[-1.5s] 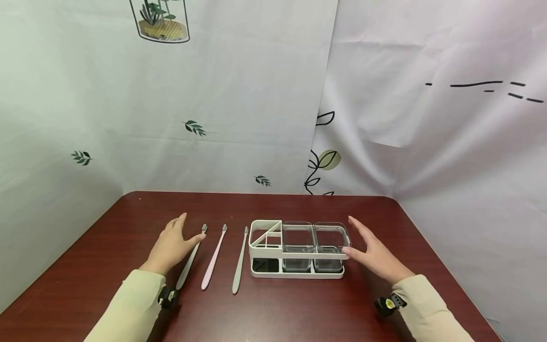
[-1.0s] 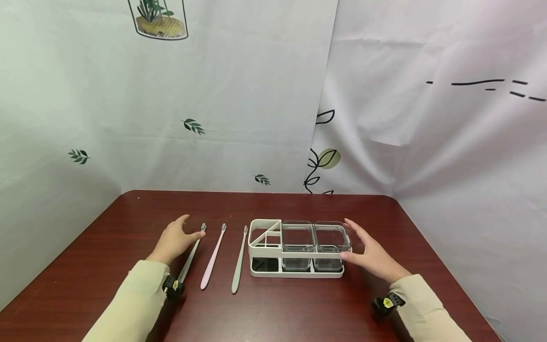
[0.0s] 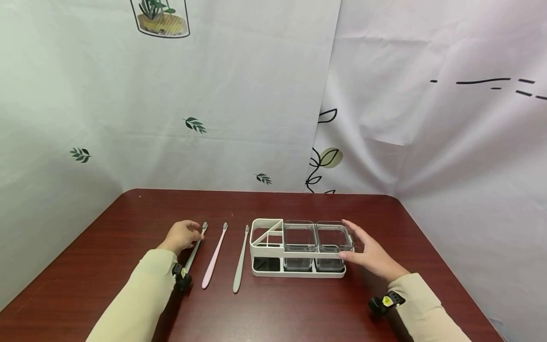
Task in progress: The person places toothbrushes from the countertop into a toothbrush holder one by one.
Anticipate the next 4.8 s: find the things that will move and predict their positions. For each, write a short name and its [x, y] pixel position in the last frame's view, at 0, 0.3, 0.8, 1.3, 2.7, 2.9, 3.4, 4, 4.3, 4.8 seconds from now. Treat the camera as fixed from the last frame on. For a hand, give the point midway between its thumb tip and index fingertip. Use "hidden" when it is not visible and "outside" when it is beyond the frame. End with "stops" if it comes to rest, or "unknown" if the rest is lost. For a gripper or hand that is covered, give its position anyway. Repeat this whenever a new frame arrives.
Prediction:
pale gray-green toothbrush: [193, 254] [193, 253] [194, 253] [195, 253] [222, 227] [227, 223] [240, 211] [250, 203] [255, 204] [261, 208]
left hand: [194, 235] [193, 236] [194, 238] [194, 240] [213, 203] [216, 199] [224, 187] [233, 183] [239, 185] [248, 189]

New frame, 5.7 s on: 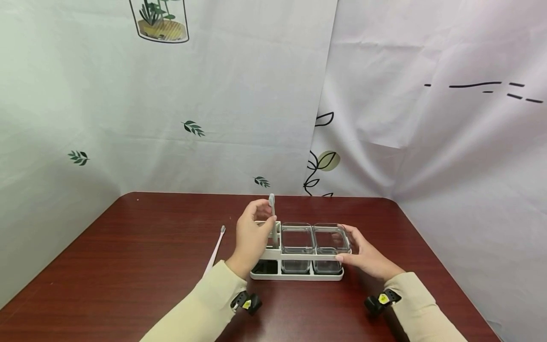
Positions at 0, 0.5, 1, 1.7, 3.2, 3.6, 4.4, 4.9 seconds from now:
left hand: [269, 211] [274, 218] [275, 222] [276, 222] [234, 206] [216, 205] [204, 213] [204, 224]

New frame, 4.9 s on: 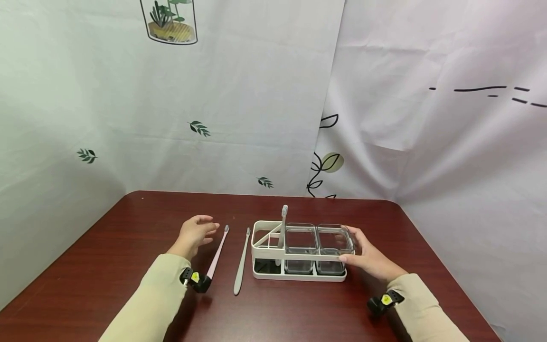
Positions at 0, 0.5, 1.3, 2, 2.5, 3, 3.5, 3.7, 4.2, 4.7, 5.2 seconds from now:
pink toothbrush: [216, 257] [216, 257] [217, 257] [217, 257] [218, 257] [219, 255] [219, 247] [220, 242] [226, 234] [231, 229] [239, 222]
left hand: [209, 223] [214, 232] [217, 238] [218, 241] [219, 242] [218, 242] [218, 231] [217, 226] [221, 213] [223, 208] [228, 200]

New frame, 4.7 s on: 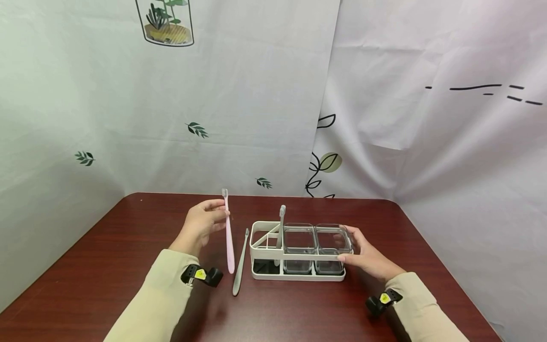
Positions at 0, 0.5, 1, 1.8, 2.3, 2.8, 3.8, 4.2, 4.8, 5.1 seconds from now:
pink toothbrush: [229, 230] [236, 223] [243, 213] [253, 207] [264, 212] [270, 223] [270, 234] stops
left hand: [221, 209] [226, 200] [227, 193] [239, 191] [254, 199] [265, 210] [266, 222] [265, 224] [264, 224] [259, 220]

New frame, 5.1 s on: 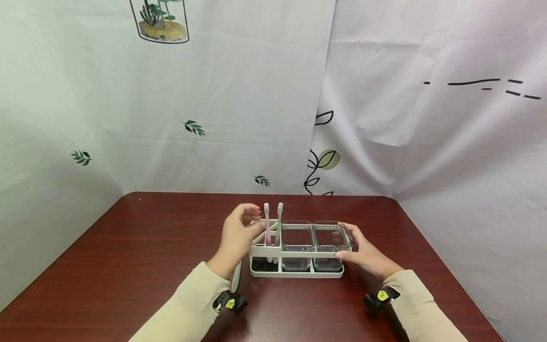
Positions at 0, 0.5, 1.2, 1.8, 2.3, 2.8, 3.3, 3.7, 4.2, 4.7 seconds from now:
left hand: [257, 218] [241, 213] [229, 217] [230, 224] [233, 230] [235, 236] [238, 240] [237, 242] stops

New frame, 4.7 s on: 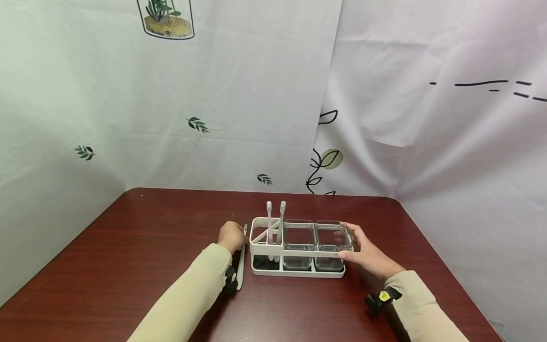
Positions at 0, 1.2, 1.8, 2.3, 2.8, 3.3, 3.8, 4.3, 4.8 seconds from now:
pale gray-green toothbrush: [242, 256] [241, 249] [239, 241] [236, 236] [240, 232] [245, 226] [249, 217] [249, 207] [252, 207]
left hand: [240, 242] [236, 232] [231, 221] [227, 214] [231, 207] [236, 203] [234, 194] [231, 188] [237, 191]

